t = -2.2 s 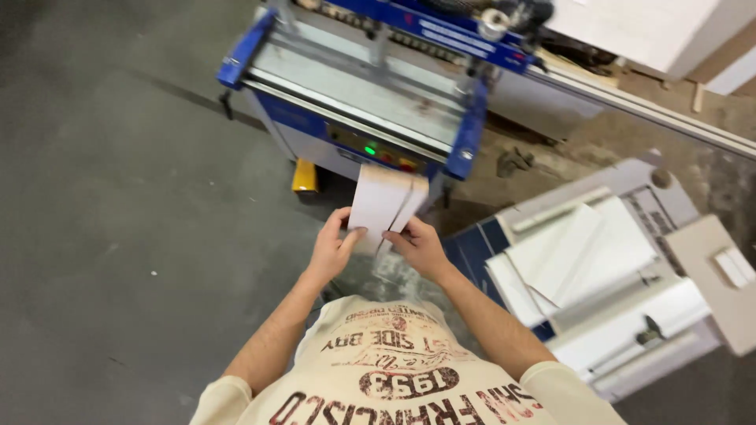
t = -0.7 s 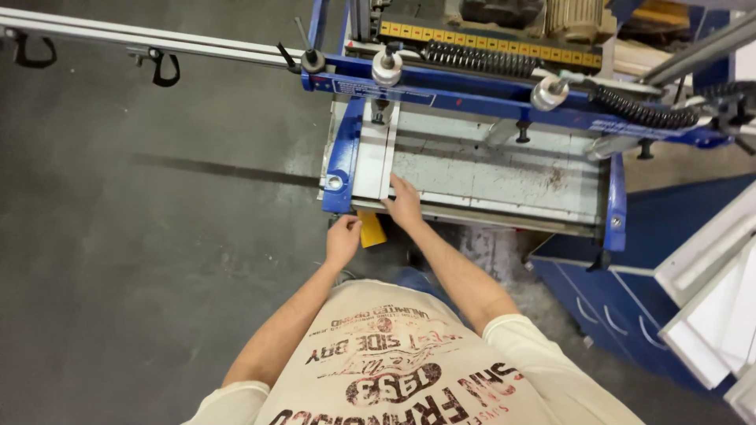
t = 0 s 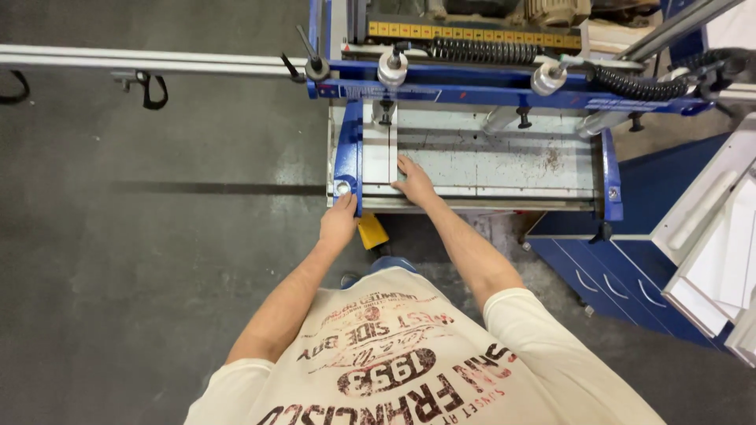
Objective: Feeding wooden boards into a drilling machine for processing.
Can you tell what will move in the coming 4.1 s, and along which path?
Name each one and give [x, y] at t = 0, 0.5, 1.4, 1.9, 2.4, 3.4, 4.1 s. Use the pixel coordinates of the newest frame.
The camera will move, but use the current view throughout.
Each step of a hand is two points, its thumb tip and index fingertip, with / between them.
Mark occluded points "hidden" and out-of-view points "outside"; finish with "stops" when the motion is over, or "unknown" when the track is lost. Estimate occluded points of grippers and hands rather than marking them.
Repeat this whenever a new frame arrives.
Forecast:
small white grooved board: [379, 141] [381, 140] [380, 138] [378, 136] [379, 141] [399, 216] [415, 214]
left hand: [356, 220]/[354, 195] [359, 219]/[356, 195] [359, 218]/[355, 194] [358, 217]/[353, 194] [357, 219]/[353, 194] [391, 224]/[374, 220] [392, 212]/[400, 200]
right hand: [391, 187]/[399, 157] [392, 186]/[398, 156] [393, 184]/[398, 156] [392, 184]/[397, 156] [387, 188]/[396, 154] [413, 223]/[422, 219] [432, 227]/[427, 216]

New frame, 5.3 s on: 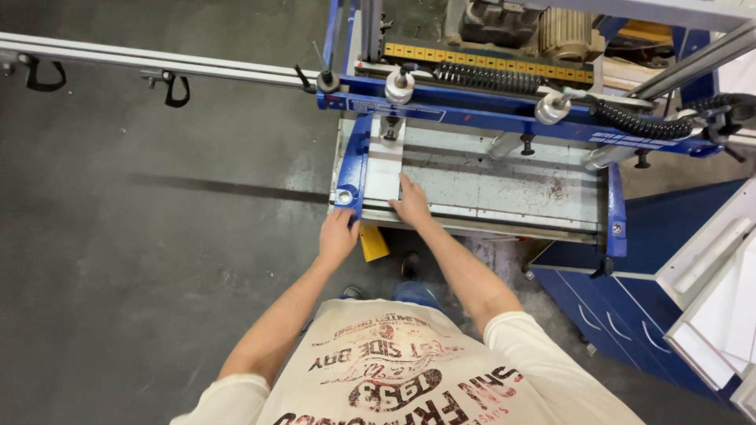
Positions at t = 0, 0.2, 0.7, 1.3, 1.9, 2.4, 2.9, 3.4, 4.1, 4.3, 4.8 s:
small white grooved board: [384, 156] [384, 154] [384, 153] [383, 153] [382, 153] [382, 154] [382, 152] [381, 151] [416, 153] [412, 153] [420, 164]
left hand: [359, 224]/[354, 214] [362, 228]/[355, 204] [356, 229]/[356, 204] [355, 229]/[354, 205] [358, 230]/[354, 205] [358, 229]/[354, 205] [359, 228]/[354, 204] [355, 226]/[350, 202] [398, 237]/[384, 216] [409, 235]/[396, 218] [405, 246]/[394, 234]
right hand: [390, 202]/[401, 174] [388, 198]/[401, 170] [388, 198]/[400, 170] [387, 197]/[398, 170] [386, 198]/[396, 172] [386, 197]/[396, 172] [385, 199]/[396, 172] [386, 195]/[382, 178] [409, 193]/[432, 163] [420, 193]/[437, 169] [417, 211]/[440, 181]

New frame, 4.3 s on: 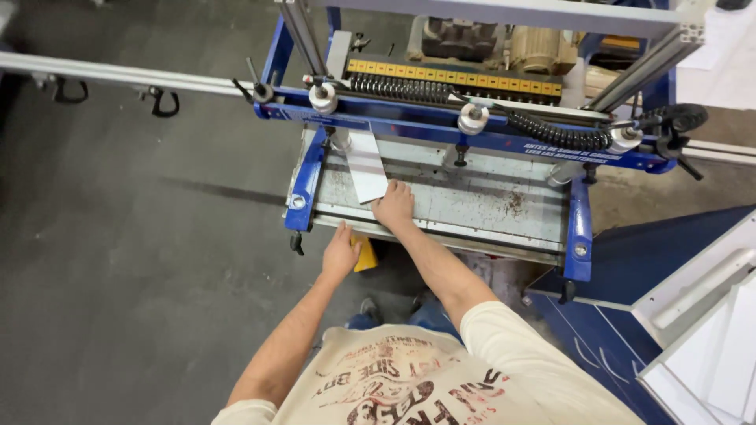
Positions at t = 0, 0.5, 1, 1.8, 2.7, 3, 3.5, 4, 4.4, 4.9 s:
small white grooved board: [366, 164] [372, 175] [447, 260] [532, 230] [546, 195] [556, 198] stops
left hand: [358, 244]/[348, 226] [352, 254]/[345, 242] [444, 276]/[446, 264] [520, 247]/[512, 236] [523, 216]/[516, 195] [425, 232]/[415, 213] [344, 235]/[329, 212] stops
right hand: [373, 203]/[393, 181] [367, 221]/[393, 193] [465, 308]/[459, 294] [529, 283]/[531, 284] [507, 251]/[538, 231] [503, 255]/[546, 235] stops

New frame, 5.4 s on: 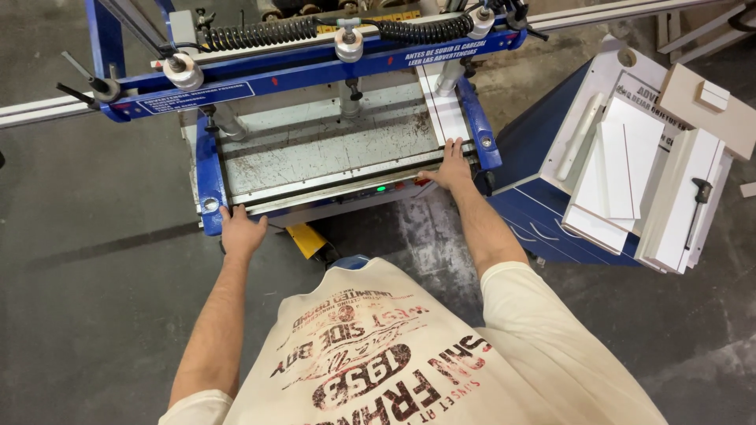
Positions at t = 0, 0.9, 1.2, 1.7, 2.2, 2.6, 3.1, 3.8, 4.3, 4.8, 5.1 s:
small white grooved board: [443, 103] [443, 104] [443, 105] [435, 120] [419, 161] [395, 211] [423, 227] [459, 177] [443, 195] [416, 168] [442, 158]
left hand: [265, 221]/[240, 210] [264, 220]/[240, 210] [262, 219]/[240, 211] [352, 193]/[339, 176] [402, 185]/[400, 183] [378, 189]/[405, 195] [418, 229]/[408, 213] [411, 203]/[409, 179] [420, 206]/[417, 195] [392, 172]/[408, 177] [377, 192]/[381, 197]
right hand: [416, 177]/[450, 141] [415, 177]/[448, 141] [422, 153]/[445, 133] [423, 167]/[444, 145] [423, 203]/[440, 183] [416, 276]/[419, 237] [420, 249]/[419, 237] [444, 228]/[458, 197] [431, 234]/[440, 214] [421, 231]/[447, 194] [438, 200]/[460, 177]

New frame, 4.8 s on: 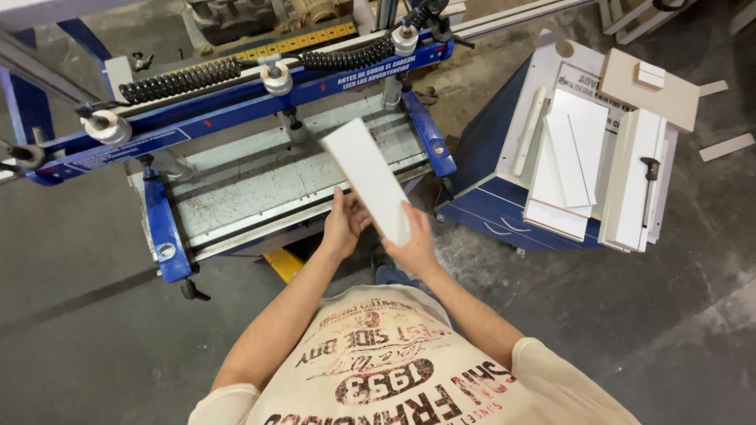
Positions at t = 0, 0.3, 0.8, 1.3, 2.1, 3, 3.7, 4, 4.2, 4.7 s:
small white grooved board: [370, 181] [399, 165] [394, 135] [396, 114] [395, 113] [392, 105] stops
left hand: [343, 188]/[364, 190] [336, 209]/[343, 212] [250, 221]/[249, 224] [218, 238]/[208, 239] [223, 242]/[192, 232] stops
right hand: [383, 243]/[403, 202] [401, 207]/[420, 181] [394, 179]/[410, 158] [391, 147]/[420, 124] [388, 140]/[423, 118] stops

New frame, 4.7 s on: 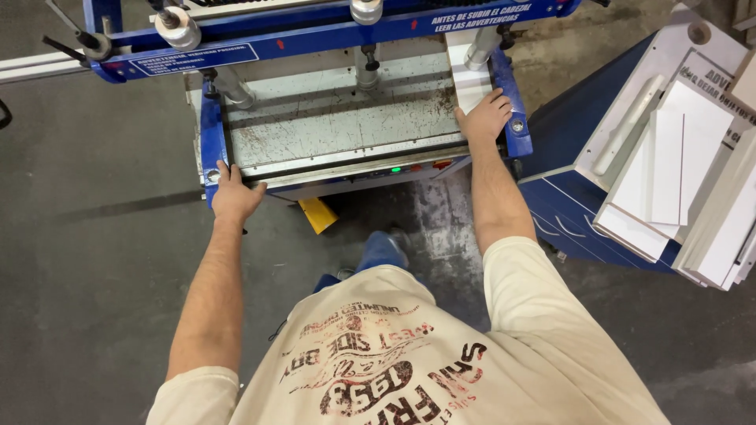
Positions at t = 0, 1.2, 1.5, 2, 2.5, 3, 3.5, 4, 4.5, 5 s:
small white grooved board: [471, 74] [440, 143] [441, 230] [491, 347] [563, 402] [648, 380] [685, 358] [689, 316] [652, 211] [664, 157]
left hand: [268, 187]/[235, 169] [411, 196]/[391, 183] [456, 232]/[439, 223] [477, 348]/[478, 334] [540, 389]/[551, 375] [634, 340]/[619, 325] [675, 382]/[683, 364] [683, 334]/[689, 316] [632, 246]/[611, 222] [573, 225]/[549, 212]
right hand: [455, 110]/[500, 91] [452, 190]/[477, 156] [451, 289]/[483, 249] [518, 373]/[546, 344] outside/[606, 422] outside [680, 380]/[695, 369] [683, 329]/[700, 319] [625, 252]/[673, 228] [633, 194]/[673, 174]

